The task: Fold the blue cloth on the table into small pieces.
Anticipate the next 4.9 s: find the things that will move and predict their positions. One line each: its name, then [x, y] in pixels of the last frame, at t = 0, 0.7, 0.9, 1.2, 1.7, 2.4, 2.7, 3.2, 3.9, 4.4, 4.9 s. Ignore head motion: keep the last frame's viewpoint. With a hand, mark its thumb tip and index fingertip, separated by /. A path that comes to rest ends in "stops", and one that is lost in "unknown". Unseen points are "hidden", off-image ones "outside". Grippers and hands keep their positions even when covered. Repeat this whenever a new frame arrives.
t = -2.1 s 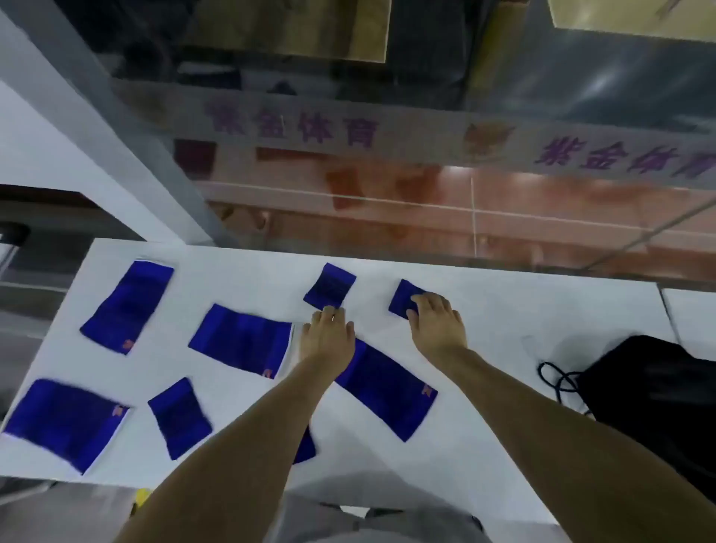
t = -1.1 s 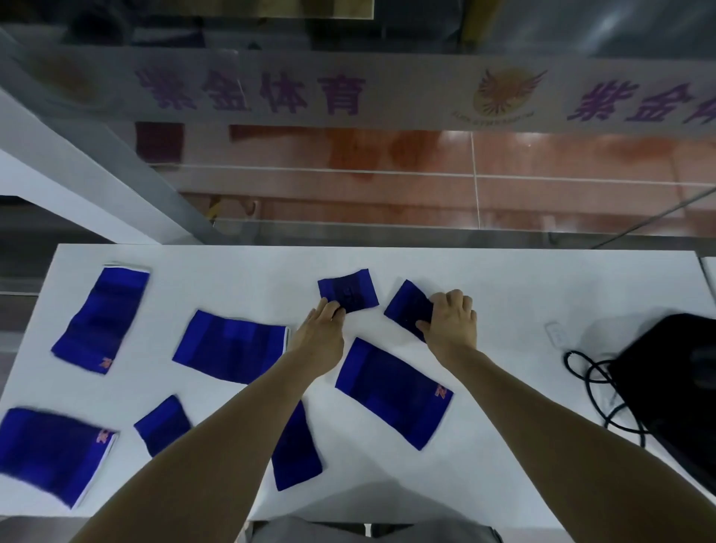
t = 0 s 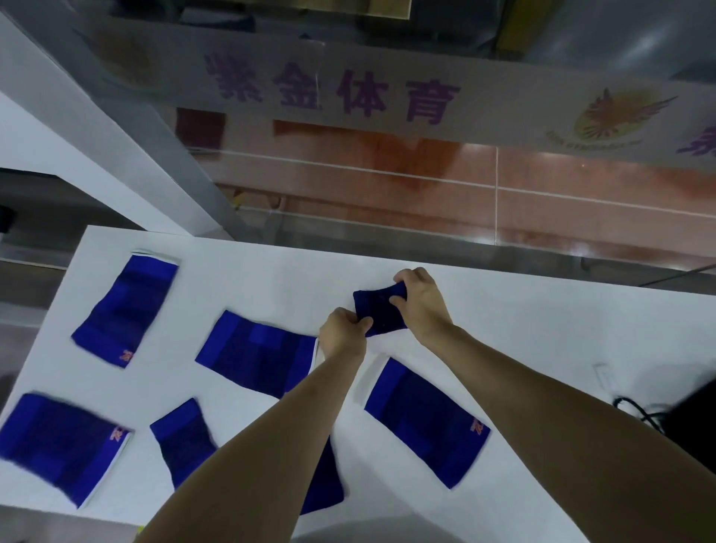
small blue cloth band: [379, 309] [392, 318] [406, 320] [426, 311] [441, 338] [442, 328] stops
left hand: [366, 316]/[362, 327] [378, 320]/[360, 308] [394, 317]/[376, 303] [417, 315]/[413, 309] [422, 353]/[425, 337] [424, 327]/[418, 315] [426, 333]/[428, 315] [416, 356]/[433, 323] [424, 353]/[437, 317] [417, 357]/[435, 318] [340, 416]/[346, 381]
right hand: [396, 297]/[398, 281] [404, 310]/[403, 302] [420, 314]/[415, 302] [444, 311]/[444, 301] [457, 356]/[456, 342] [456, 322]/[467, 326] [459, 325]/[474, 321] [461, 344]/[459, 320] [459, 333]/[457, 309] [461, 336]/[456, 316] [419, 387]/[418, 369]

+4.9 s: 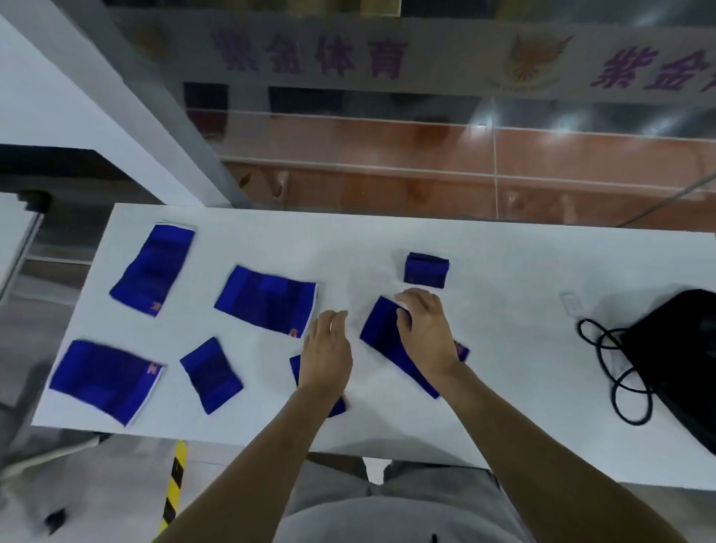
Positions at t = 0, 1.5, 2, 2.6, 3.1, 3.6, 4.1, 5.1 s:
small blue cloth band: [317, 386] [286, 408] [214, 383] [189, 379] [194, 378] [196, 386] [202, 378] [211, 371]
left hand: [337, 337]/[341, 311] [265, 394]/[263, 397] [192, 376]/[191, 369] [170, 365]/[172, 353] [188, 390]/[200, 374] [187, 404]/[199, 376] [191, 406]/[202, 387] [203, 372]/[193, 369]
right hand: [402, 311]/[401, 297] [317, 400]/[323, 386] [265, 380]/[265, 376] [226, 378]/[232, 372] [228, 378]/[237, 371] [226, 380]/[235, 370] [234, 379]/[232, 371] [232, 362]/[247, 363]

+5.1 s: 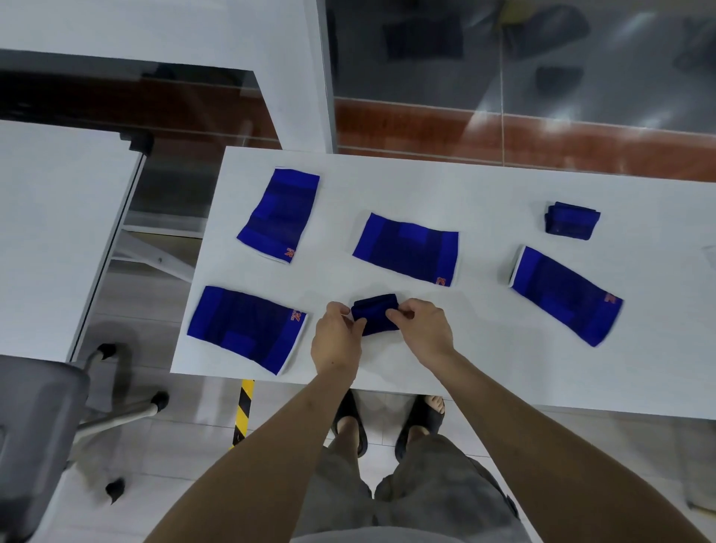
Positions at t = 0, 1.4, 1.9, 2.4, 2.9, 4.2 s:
large blue cloth sleeve: [407, 249] [407, 249] [407, 249] [407, 249] [407, 249] [460, 282]
left hand: [359, 317]/[348, 314] [363, 350]/[368, 308] [363, 348]/[370, 307] [354, 336]/[370, 299] [413, 312]/[414, 288] [490, 318]/[486, 293]
right hand: [390, 307]/[397, 310] [394, 331]/[390, 296] [392, 326]/[391, 292] [399, 318]/[394, 291] [470, 318]/[462, 295] [563, 317]/[549, 310]

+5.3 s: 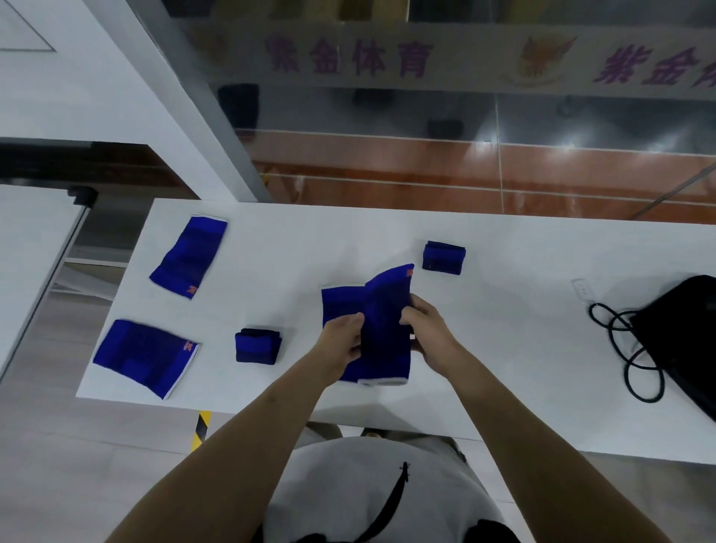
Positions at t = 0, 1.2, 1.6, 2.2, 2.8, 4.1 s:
large blue cloth sleeve: [387, 324] [346, 332] [346, 332] [348, 331] [347, 307] [358, 319]
left hand: [364, 321]/[370, 325] [317, 346]/[318, 309] [321, 353]/[322, 328] [327, 315]/[324, 303] [332, 297]/[335, 297] [331, 327]/[331, 334]
right hand: [402, 323]/[388, 310] [365, 334]/[375, 297] [371, 336]/[378, 312] [369, 316]/[370, 304] [367, 282]/[363, 291] [377, 312]/[380, 317]

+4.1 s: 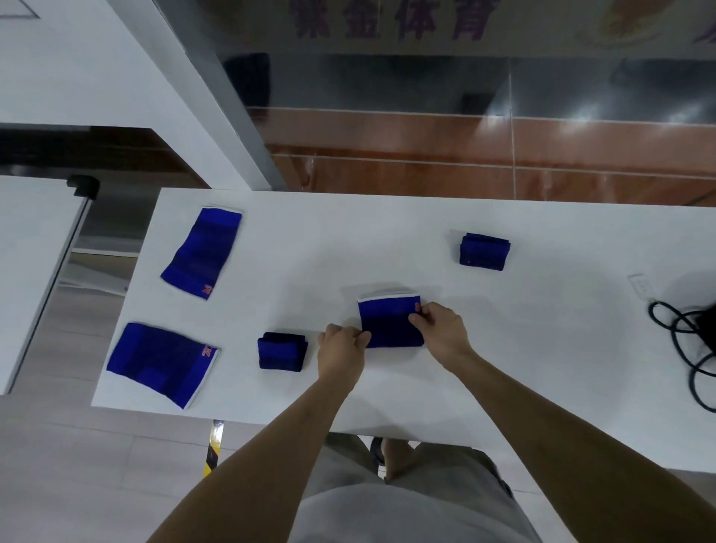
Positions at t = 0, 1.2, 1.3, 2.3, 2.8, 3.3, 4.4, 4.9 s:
large blue cloth sleeve: [202, 252] [202, 252] [202, 252] [202, 252] [202, 252] [202, 252] [193, 263] [177, 290]
large blue cloth sleeve: [162, 364] [162, 364] [162, 364] [162, 364] [162, 364] [157, 362] [202, 279] [177, 285]
left hand: [362, 331]/[362, 338] [391, 326]/[385, 294] [392, 326]/[385, 293] [265, 316]/[270, 300] [133, 352]/[147, 345] [124, 375]/[140, 358] [185, 326]/[194, 296] [186, 295]/[201, 287]
right hand: [413, 314]/[415, 320] [407, 326]/[413, 295] [408, 325]/[413, 293] [323, 317]/[318, 301] [203, 339]/[202, 325] [190, 359]/[200, 340] [227, 280]/[216, 275] [209, 281]/[197, 278]

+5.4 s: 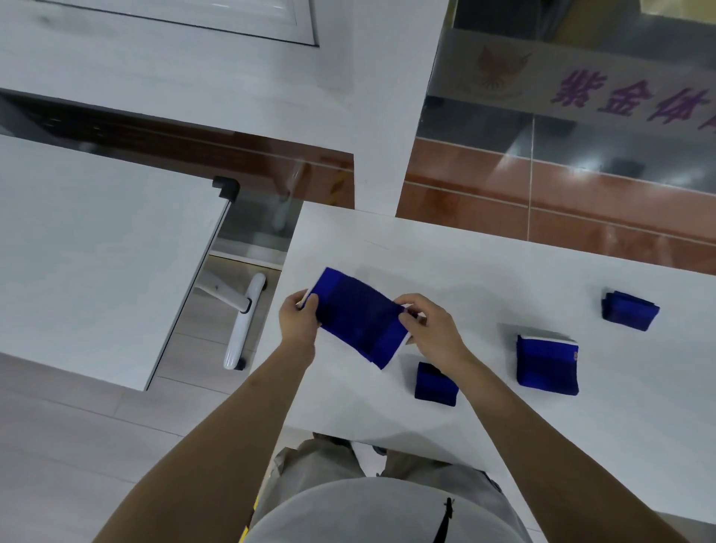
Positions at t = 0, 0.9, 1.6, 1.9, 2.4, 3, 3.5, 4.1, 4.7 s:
left hand: [313, 300]/[310, 295] [300, 301]/[302, 298] [296, 300]/[301, 301] [325, 326]/[334, 319] [344, 349]/[346, 328] [332, 335]/[330, 327] [328, 326]/[318, 313] [354, 330]/[341, 301] [346, 319]/[349, 296]
right hand: [405, 314]/[395, 306] [399, 315]/[401, 313] [394, 326]/[397, 318] [394, 320]/[398, 316] [411, 331]/[393, 321] [369, 312]/[374, 310] [369, 309]/[382, 296] [365, 324]/[364, 296] [389, 322]/[382, 299]

